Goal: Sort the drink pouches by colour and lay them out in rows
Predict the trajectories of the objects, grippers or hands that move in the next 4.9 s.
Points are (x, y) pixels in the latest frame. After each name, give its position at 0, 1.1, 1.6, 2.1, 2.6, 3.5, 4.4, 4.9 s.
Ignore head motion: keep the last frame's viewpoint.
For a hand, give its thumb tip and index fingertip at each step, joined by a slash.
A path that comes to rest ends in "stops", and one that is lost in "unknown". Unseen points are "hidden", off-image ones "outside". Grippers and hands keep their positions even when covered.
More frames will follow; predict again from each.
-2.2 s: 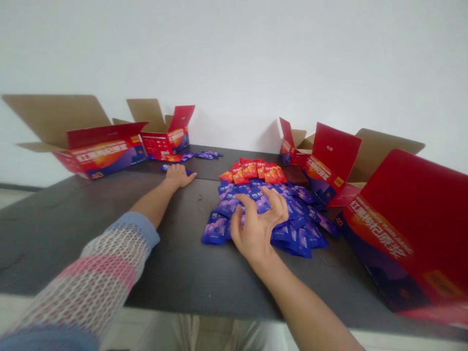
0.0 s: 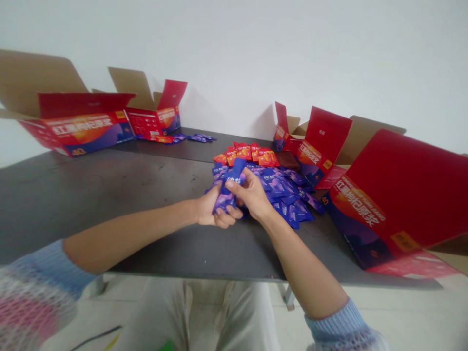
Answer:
purple drink pouch: (229, 189) (237, 181) (231, 177) (222, 199) (225, 194) (261, 184) stops
left hand: (240, 175)/(235, 203) (235, 191)/(230, 193) (231, 197)/(228, 214) (214, 167)/(209, 185) (210, 162)/(213, 172) (193, 175)/(189, 166) (171, 143)/(168, 142) (180, 142)/(168, 140)
right hand: (224, 178)/(230, 176) (232, 172)/(239, 174) (235, 173)/(235, 180) (217, 191)/(228, 201) (222, 184)/(229, 191) (283, 169)/(291, 167) (211, 210)/(200, 207) (201, 212)/(195, 219)

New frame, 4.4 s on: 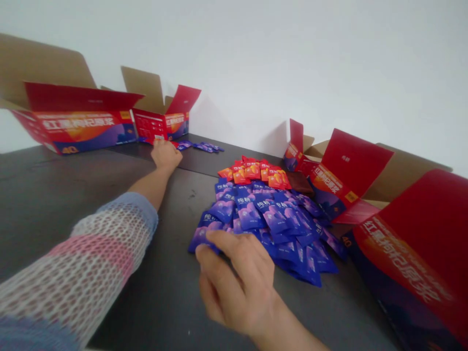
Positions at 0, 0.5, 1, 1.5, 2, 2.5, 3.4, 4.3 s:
red drink pouch: (167, 145) (168, 144) (168, 180) (175, 189) (173, 183) (205, 202) (199, 228) (206, 213)
left hand: (174, 150)/(171, 148) (184, 149)/(172, 146) (169, 172)/(158, 181) (179, 188)/(158, 168) (174, 182)/(163, 179) (202, 204)/(199, 196) (199, 213)/(196, 216) (193, 212)/(198, 222)
right hand: (208, 261)/(192, 256) (193, 258)/(184, 269) (206, 244)/(196, 238) (223, 224)/(217, 219) (220, 223)/(216, 218) (215, 224)/(224, 204) (189, 252)/(200, 243) (201, 233)/(208, 247)

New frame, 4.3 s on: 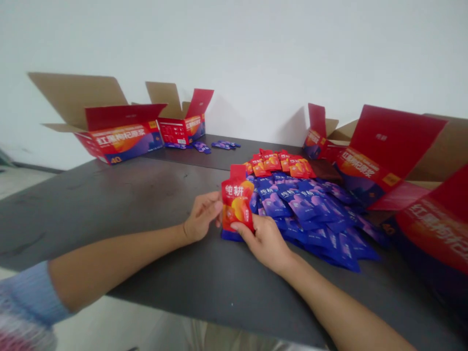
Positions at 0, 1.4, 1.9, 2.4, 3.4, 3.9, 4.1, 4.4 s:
red drink pouch: (237, 202) (252, 210) (222, 170) (258, 145) (262, 168) stops
purple drink pouch: (176, 146) (176, 146) (176, 146) (176, 146) (176, 146) (176, 146) (176, 146) (191, 148)
left hand: (225, 202)/(229, 212) (243, 236)/(225, 242) (224, 182)/(217, 202) (257, 151)/(251, 166) (205, 144)/(201, 147) (186, 153)/(180, 149) (187, 151)/(180, 147) (190, 151)/(182, 147)
right hand: (232, 222)/(240, 235) (259, 197)/(263, 229) (328, 187)/(291, 204) (256, 218)/(259, 238) (242, 236)/(256, 257) (226, 260)/(251, 280) unknown

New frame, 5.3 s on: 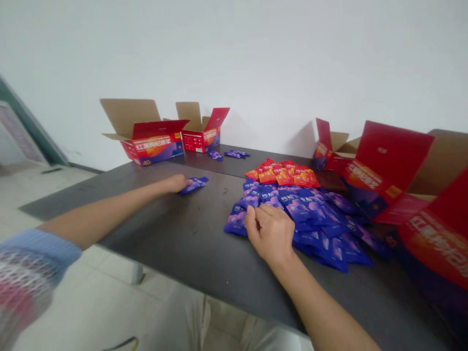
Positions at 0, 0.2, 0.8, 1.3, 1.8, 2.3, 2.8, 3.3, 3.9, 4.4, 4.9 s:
purple drink pouch: (194, 185) (200, 180) (273, 185) (251, 189) (244, 193) (244, 194) (242, 196) (266, 186) (254, 195) (262, 187) (242, 198)
left hand: (196, 182)/(188, 187) (201, 178)/(196, 184) (254, 192)/(249, 193) (247, 184)/(246, 182) (243, 180)/(244, 182) (243, 178)/(239, 186) (236, 175)/(234, 173) (259, 205)/(257, 201) (251, 211)/(248, 222) (243, 197)/(242, 211) unknown
right hand: (250, 207)/(252, 228) (246, 208)/(248, 222) (252, 200)/(254, 201) (246, 203)/(255, 214) (241, 210)/(249, 214) (240, 212)/(249, 218) (243, 206)/(248, 216) (262, 194)/(263, 206) (250, 204)/(257, 209) (261, 197)/(265, 219) (246, 204)/(259, 228)

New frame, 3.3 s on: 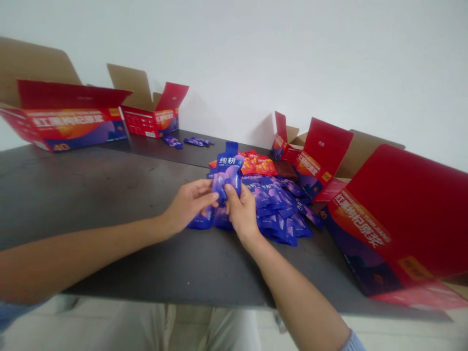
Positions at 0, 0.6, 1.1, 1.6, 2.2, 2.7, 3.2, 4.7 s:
purple drink pouch: (228, 175) (215, 185) (220, 174) (202, 189) (211, 200) (208, 194) hidden (281, 199)
left hand: (222, 195)/(220, 191) (214, 203)/(212, 214) (205, 188)/(204, 204) unknown
right hand: (225, 183)/(227, 196) (213, 195)/(220, 200) (224, 186)/(229, 209) (208, 195)/(223, 219) (217, 187)/(223, 216) (210, 190)/(221, 216) unknown

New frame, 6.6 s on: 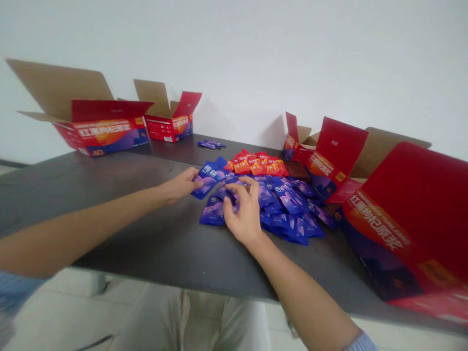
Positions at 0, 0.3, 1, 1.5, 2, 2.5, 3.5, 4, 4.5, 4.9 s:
purple drink pouch: (208, 177) (248, 187) (250, 194) (228, 178) (232, 174) (223, 185) (218, 196) (222, 195) (221, 195) (218, 197)
left hand: (210, 182)/(205, 180) (241, 205)/(235, 193) (243, 229)/(242, 232) (228, 202)/(224, 213) (226, 199)/(218, 208) (218, 183)/(215, 181) (214, 175)/(210, 177) (220, 184)/(214, 177) (210, 172)/(213, 172) (212, 172)/(218, 163)
right hand: (227, 199)/(227, 188) (245, 189)/(259, 179) (248, 180)/(273, 166) (221, 195)/(229, 202) (225, 190)/(238, 204) (217, 205)/(232, 213) (212, 209)/(225, 216) (211, 211)/(222, 215) (222, 198)/(228, 209) (225, 196)/(235, 213)

